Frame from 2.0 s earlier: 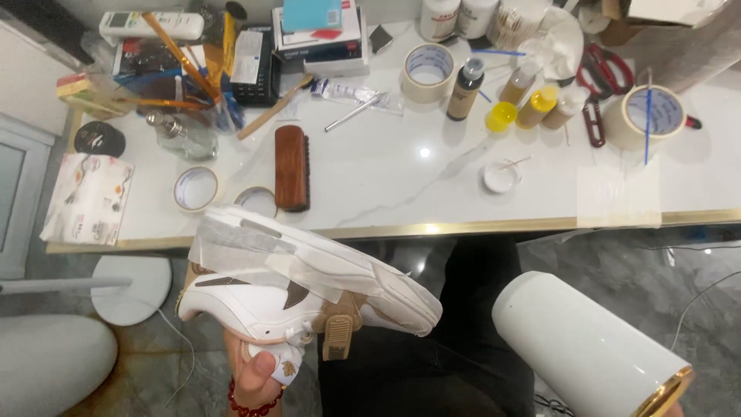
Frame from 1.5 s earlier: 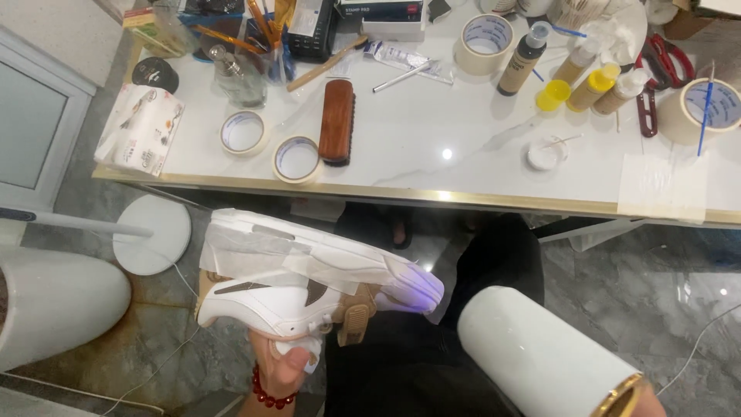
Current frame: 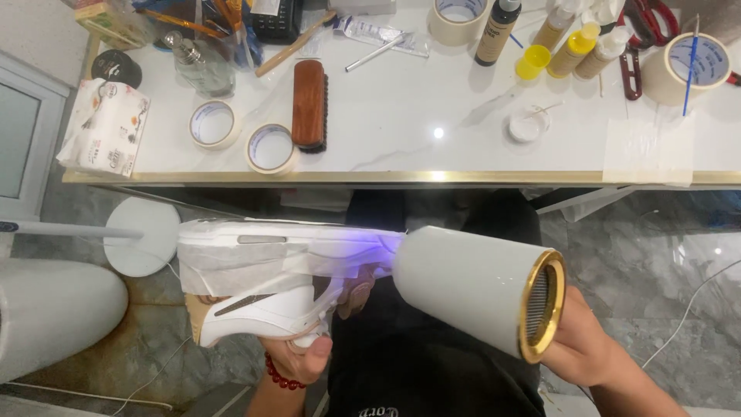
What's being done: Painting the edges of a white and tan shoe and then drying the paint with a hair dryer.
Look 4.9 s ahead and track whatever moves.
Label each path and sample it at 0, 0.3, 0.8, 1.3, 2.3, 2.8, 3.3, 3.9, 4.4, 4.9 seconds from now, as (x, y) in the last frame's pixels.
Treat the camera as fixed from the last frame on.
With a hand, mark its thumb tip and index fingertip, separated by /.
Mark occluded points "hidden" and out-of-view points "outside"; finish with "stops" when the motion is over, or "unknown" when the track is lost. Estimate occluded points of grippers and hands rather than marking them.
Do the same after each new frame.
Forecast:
white and tan sneaker: (289, 276) (310, 264) (336, 262) (354, 237) (383, 227) (394, 225) (399, 220) (387, 195) (391, 150) (392, 148)
white hair dryer with gold rim: (480, 290) (521, 283) (486, 237) (520, 326) (545, 353) (532, 309) (532, 301) (543, 303) (547, 340) (534, 347)
left hand: (322, 341)/(272, 286) (288, 311)/(284, 267) (298, 274)/(312, 237) (331, 226)/(358, 202) (422, 236)/(365, 234) (440, 219)/(373, 218) (446, 218)/(377, 222) (449, 172)/(388, 178) (448, 90)/(408, 106) (437, 88)/(398, 111)
right hand: (521, 335)/(510, 312) (542, 313)/(544, 272) (532, 281)/(521, 234) (546, 340)/(527, 258) (569, 336)/(574, 302) (540, 311)/(545, 284) (535, 314)/(546, 281) (543, 312)/(553, 295) (537, 353)/(555, 324) (558, 333)/(564, 309)

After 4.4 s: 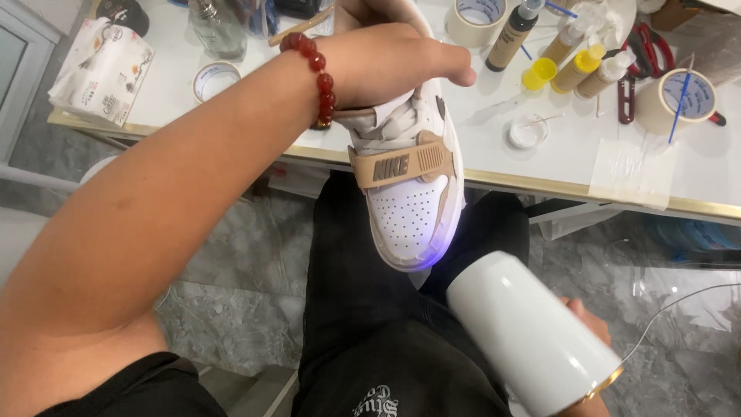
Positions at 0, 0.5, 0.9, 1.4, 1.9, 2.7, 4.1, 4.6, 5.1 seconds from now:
white and tan sneaker: (403, 133) (404, 132) (399, 133) (399, 144) (393, 144) (388, 155) (350, 124) (271, 230) (269, 286)
white hair dryer with gold rim: (533, 336) (517, 344) (520, 320) (538, 270) (537, 274) (511, 291) (513, 304) (505, 328) (490, 313)
left hand: (469, 78)/(424, 92) (457, 75)/(412, 97) (461, 80)/(415, 104) (468, 91)/(417, 110) (458, 108)/(405, 131) (430, 148)/(389, 137) (354, 48)/(360, 87) (252, 291)/(222, 238) outside/(196, 386)
right hand: (523, 347)/(541, 321) (542, 331)/(548, 309) (535, 308)/(546, 296) (536, 279)/(560, 253) (533, 280)/(547, 256) (519, 298)/(537, 270) (555, 319)/(533, 294) (512, 375)/(522, 355) (528, 316)/(525, 294)

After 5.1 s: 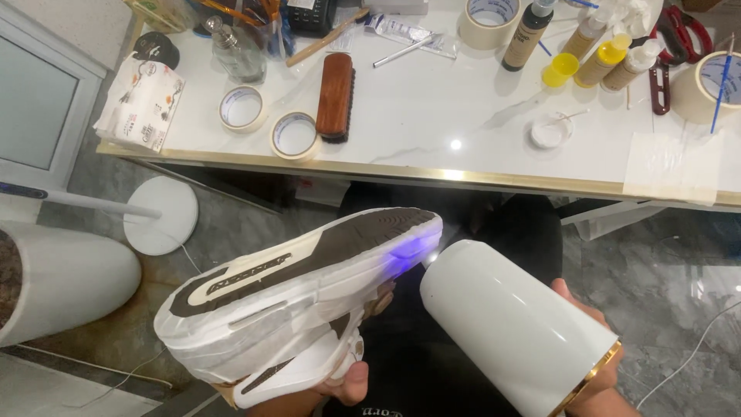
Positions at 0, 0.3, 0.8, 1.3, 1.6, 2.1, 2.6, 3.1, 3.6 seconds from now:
white and tan sneaker: (295, 301) (302, 306) (315, 289) (313, 298) (317, 288) (337, 265) (358, 265) (359, 265) (365, 268)
white hair dryer with gold rim: (519, 327) (505, 324) (521, 298) (479, 294) (501, 286) (520, 280) (543, 282) (492, 324) (498, 319)
left hand: outside/(231, 398) (371, 363)/(306, 313) (360, 344)/(340, 300) (372, 355)/(353, 311) (354, 351)/(331, 311) (309, 333)/(312, 278) (301, 295)/(326, 263) (305, 286)/(345, 261) (305, 290)/(347, 265)
right hand: (560, 331)/(556, 307) (511, 319)/(528, 300) (525, 316)/(543, 291) (484, 315)/(512, 274) (504, 305)/(527, 270) (511, 307)/(522, 298) (519, 300)/(537, 281) (488, 315)/(493, 295) (486, 314)/(496, 291)

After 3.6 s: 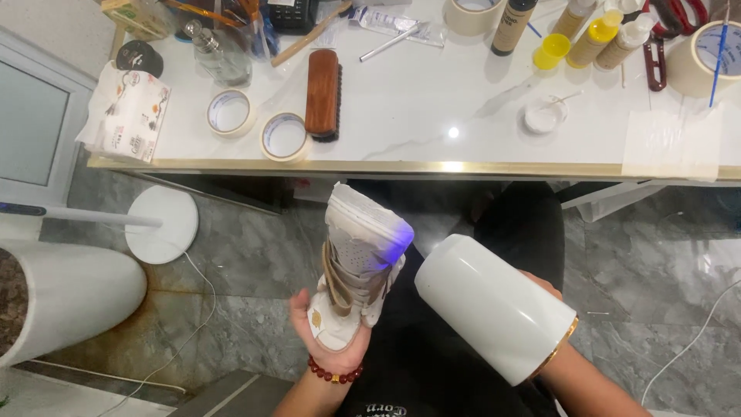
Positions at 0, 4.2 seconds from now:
white and tan sneaker: (359, 264) (366, 300)
left hand: (300, 290)/(341, 262) (426, 378)/(402, 352)

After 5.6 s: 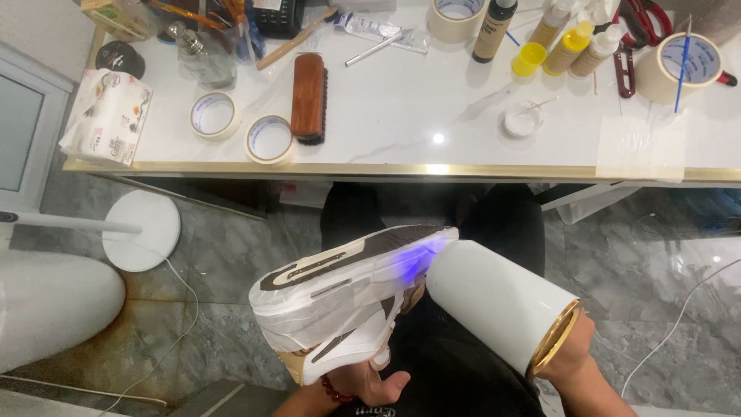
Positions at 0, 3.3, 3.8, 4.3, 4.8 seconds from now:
white hair dryer with gold rim: (504, 306) (553, 332) (556, 341) (578, 332) (581, 336)
right hand: (517, 329)/(528, 309) (549, 349)/(559, 293) (565, 366)/(571, 303) (569, 365)/(576, 309) (579, 334)/(599, 308)

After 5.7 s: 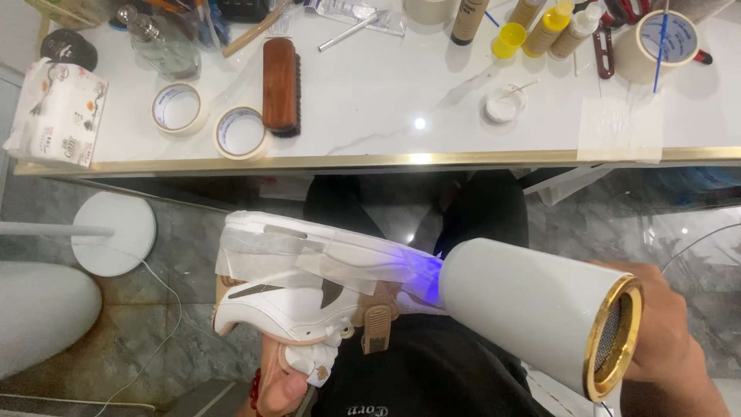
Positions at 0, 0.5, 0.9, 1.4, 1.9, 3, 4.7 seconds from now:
white and tan sneaker: (324, 287) (322, 286) (319, 285) (318, 273) (323, 274) (316, 269) hidden
white hair dryer with gold rim: (540, 315) (554, 317) (549, 315) (553, 317) (553, 336) (481, 312) outside
left hand: (298, 375)/(293, 304) (261, 366)/(269, 287) (257, 364)/(268, 289) (227, 348)/(261, 270) (213, 327)/(263, 271) (219, 299)/(290, 250) unknown
right hand: (556, 335)/(571, 293) (576, 329)/(594, 286) (574, 329)/(592, 294) (611, 341)/(623, 297) (635, 390)/(628, 353) (512, 335)/(488, 309) (658, 82)/(670, 54)

